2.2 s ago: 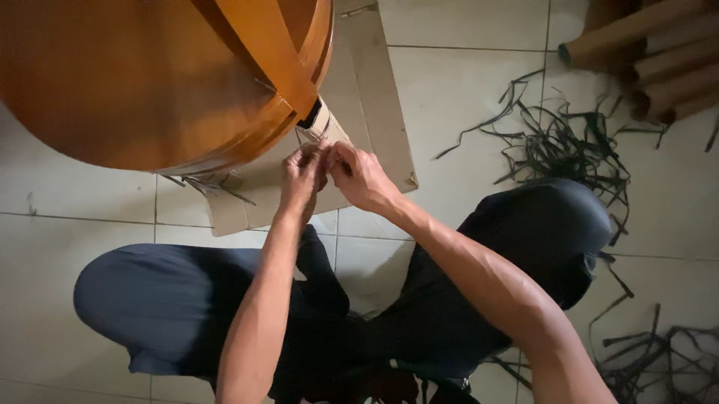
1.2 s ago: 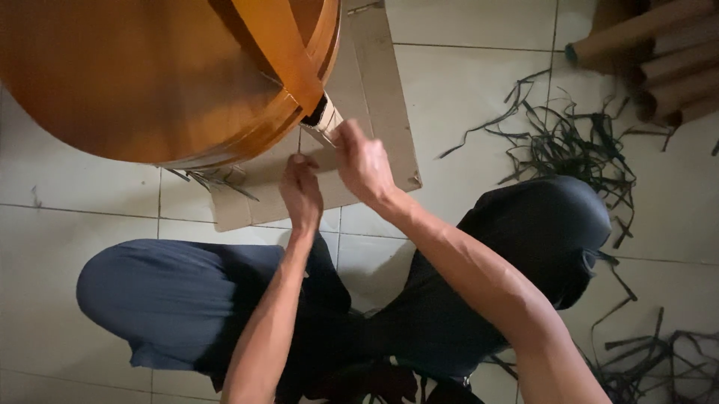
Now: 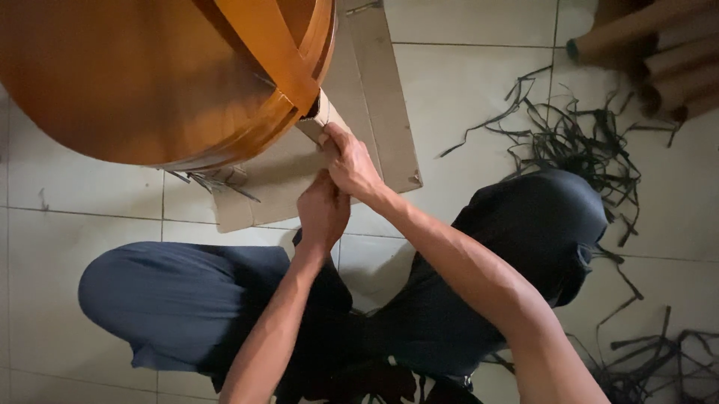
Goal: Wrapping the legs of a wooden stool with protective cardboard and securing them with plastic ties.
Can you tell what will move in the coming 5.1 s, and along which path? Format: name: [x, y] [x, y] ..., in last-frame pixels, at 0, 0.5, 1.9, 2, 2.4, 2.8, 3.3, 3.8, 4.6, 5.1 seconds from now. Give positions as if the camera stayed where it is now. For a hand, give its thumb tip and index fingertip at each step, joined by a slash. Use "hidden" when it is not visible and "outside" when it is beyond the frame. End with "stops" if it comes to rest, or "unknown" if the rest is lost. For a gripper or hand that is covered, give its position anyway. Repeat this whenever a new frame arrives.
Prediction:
black plastic tie: [321, 128] [313, 136] [306, 136] [312, 133] [323, 130] [318, 133] [316, 132] [319, 129] [315, 132] [312, 134]
left hand: [337, 180]/[341, 173] [326, 128]/[321, 112] [305, 144]/[318, 138] [313, 144]/[324, 136] [320, 139]/[324, 142] [317, 149]/[322, 149] [318, 155]/[321, 159] [292, 144]/[311, 143] [313, 141]/[318, 145] [314, 141]/[315, 146]
right hand: [323, 140]/[318, 144] [320, 147]/[317, 156] [306, 154]/[306, 168] [315, 157]/[315, 163] [337, 145]/[341, 147] [338, 141]/[339, 139] [327, 143]/[322, 140] [332, 140]/[324, 133] [326, 141]/[323, 135] [326, 148]/[317, 133]

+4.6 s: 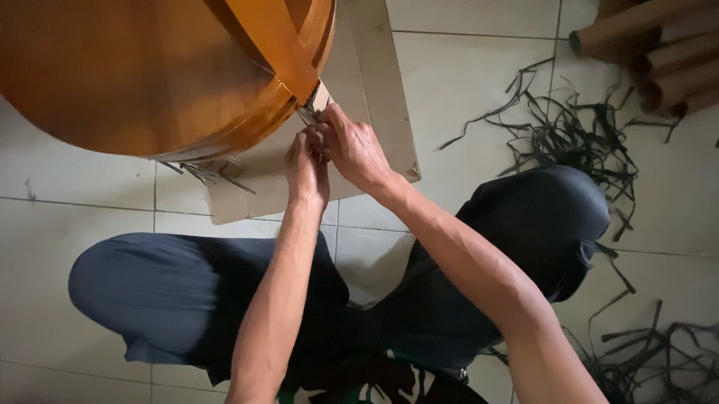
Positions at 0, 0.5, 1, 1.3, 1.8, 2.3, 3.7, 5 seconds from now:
left hand: [311, 128]/[316, 132] [312, 128]/[313, 133] [296, 133]/[301, 133] [306, 141]/[309, 132] [306, 140]/[315, 141] [298, 138]/[310, 150] [304, 123]/[282, 118] [325, 121]/[311, 121]
right hand: [324, 128]/[322, 121] [325, 136]/[315, 119] [317, 142]/[306, 125] [317, 145]/[308, 125] [319, 141]/[308, 125] [318, 143]/[309, 125] [344, 109]/[337, 111] [341, 105]/[336, 108]

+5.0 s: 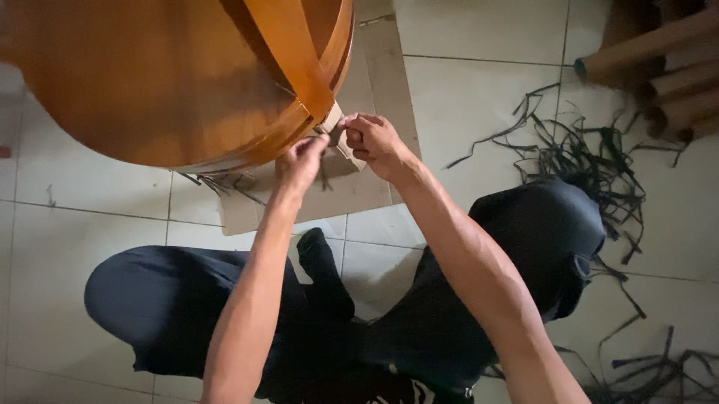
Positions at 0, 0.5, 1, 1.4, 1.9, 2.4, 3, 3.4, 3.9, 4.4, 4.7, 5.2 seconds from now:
left hand: [333, 136]/[320, 136] [335, 147]/[335, 146] [334, 136]/[333, 139] [339, 142]/[334, 142] [339, 144]/[336, 142] [343, 144]/[336, 140] [342, 142]/[336, 144] [342, 140]/[339, 143] [339, 145]/[337, 139] [333, 147]/[335, 140] [326, 150]/[330, 147] [340, 157]/[336, 154]
right hand: [348, 121]/[343, 124] [350, 122]/[343, 126] [348, 147]/[342, 153] [359, 145]/[353, 140] [343, 138]/[339, 139] [349, 147]/[349, 147] [347, 140]/[344, 141] [340, 140]/[344, 140] [342, 144]/[338, 142] [341, 148]/[335, 141] [344, 143]/[337, 143] [344, 149]/[338, 149]

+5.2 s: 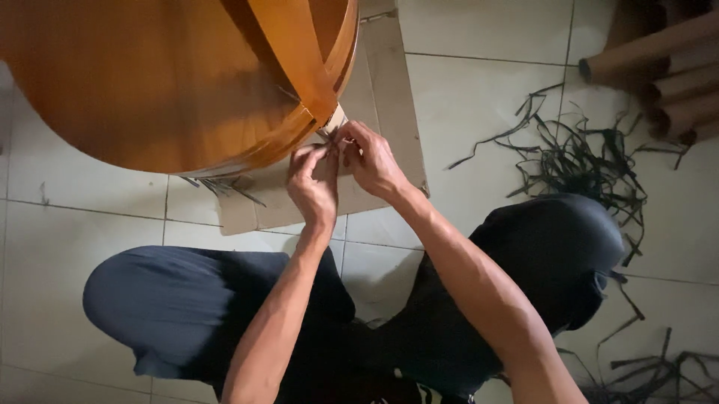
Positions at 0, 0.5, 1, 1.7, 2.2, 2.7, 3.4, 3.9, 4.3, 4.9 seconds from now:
left hand: [338, 150]/[333, 147] [339, 146]/[333, 149] [335, 145]/[331, 139] [335, 143]/[333, 144] [327, 143]/[327, 143] [322, 141]/[318, 143] [338, 138]/[344, 142] [341, 143]/[340, 141] [337, 131]/[337, 131] [340, 140]/[340, 141]
right hand: [343, 143]/[336, 143] [345, 144]/[337, 141] [335, 145]/[330, 141] [342, 140]/[338, 141] [352, 123]/[353, 117] [358, 135]/[350, 133] [362, 147]/[349, 151] [372, 142]/[359, 143] [370, 140]/[356, 144] [383, 129]/[377, 134]

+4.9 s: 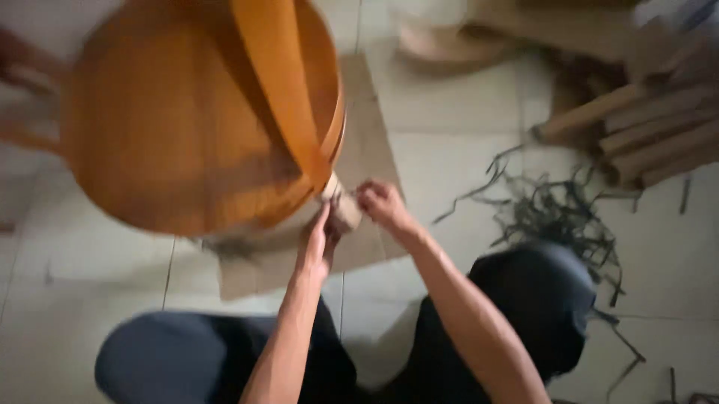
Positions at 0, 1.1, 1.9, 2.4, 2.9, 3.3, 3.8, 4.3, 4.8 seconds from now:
black plastic tie: [336, 196] [327, 183] stops
left hand: [329, 202]/[330, 204] [284, 182]/[257, 135] [265, 184]/[237, 130] [260, 184]/[236, 132] [242, 172]/[232, 143] [322, 235]/[317, 218] [352, 260]/[357, 227] [343, 258]/[353, 224] [339, 254]/[349, 221]
right hand: [366, 191]/[361, 196] [411, 182]/[407, 166] [412, 171]/[405, 166] [412, 171]/[408, 162] [416, 175]/[409, 165] [400, 202]/[395, 179] [389, 245]/[385, 222] [381, 260]/[377, 238] [385, 259]/[381, 239]

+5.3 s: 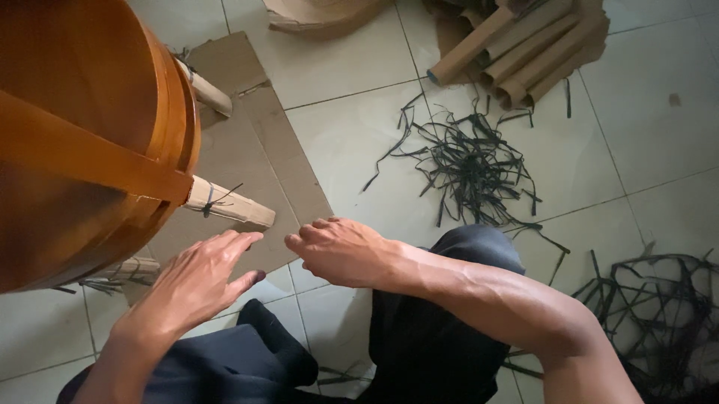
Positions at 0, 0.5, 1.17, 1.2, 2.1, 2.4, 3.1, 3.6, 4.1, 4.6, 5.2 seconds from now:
black plastic tie: [399, 141] [399, 141] [399, 141] [399, 141] [403, 143] [403, 125] [282, 225] [296, 181] [341, 202] [274, 221] [271, 224]
left hand: [256, 277]/[259, 233] [254, 276]/[256, 234] [258, 280]/[263, 239] [259, 281]/[263, 240] [254, 291]/[253, 256] [259, 292]/[259, 258] [288, 225]/[288, 236] [230, 192]/[244, 194] [277, 203]/[280, 206] [268, 232]/[274, 232] [256, 233]/[261, 234]
right hand: [309, 265]/[297, 242] [309, 262]/[298, 241] [312, 272]/[298, 250] [312, 271]/[299, 250] [387, 163]/[385, 155] [404, 138]/[405, 140] [293, 219]/[296, 209] [360, 152]/[359, 159] [471, 153]/[474, 152] [282, 210]/[285, 215] [292, 213]/[294, 224]

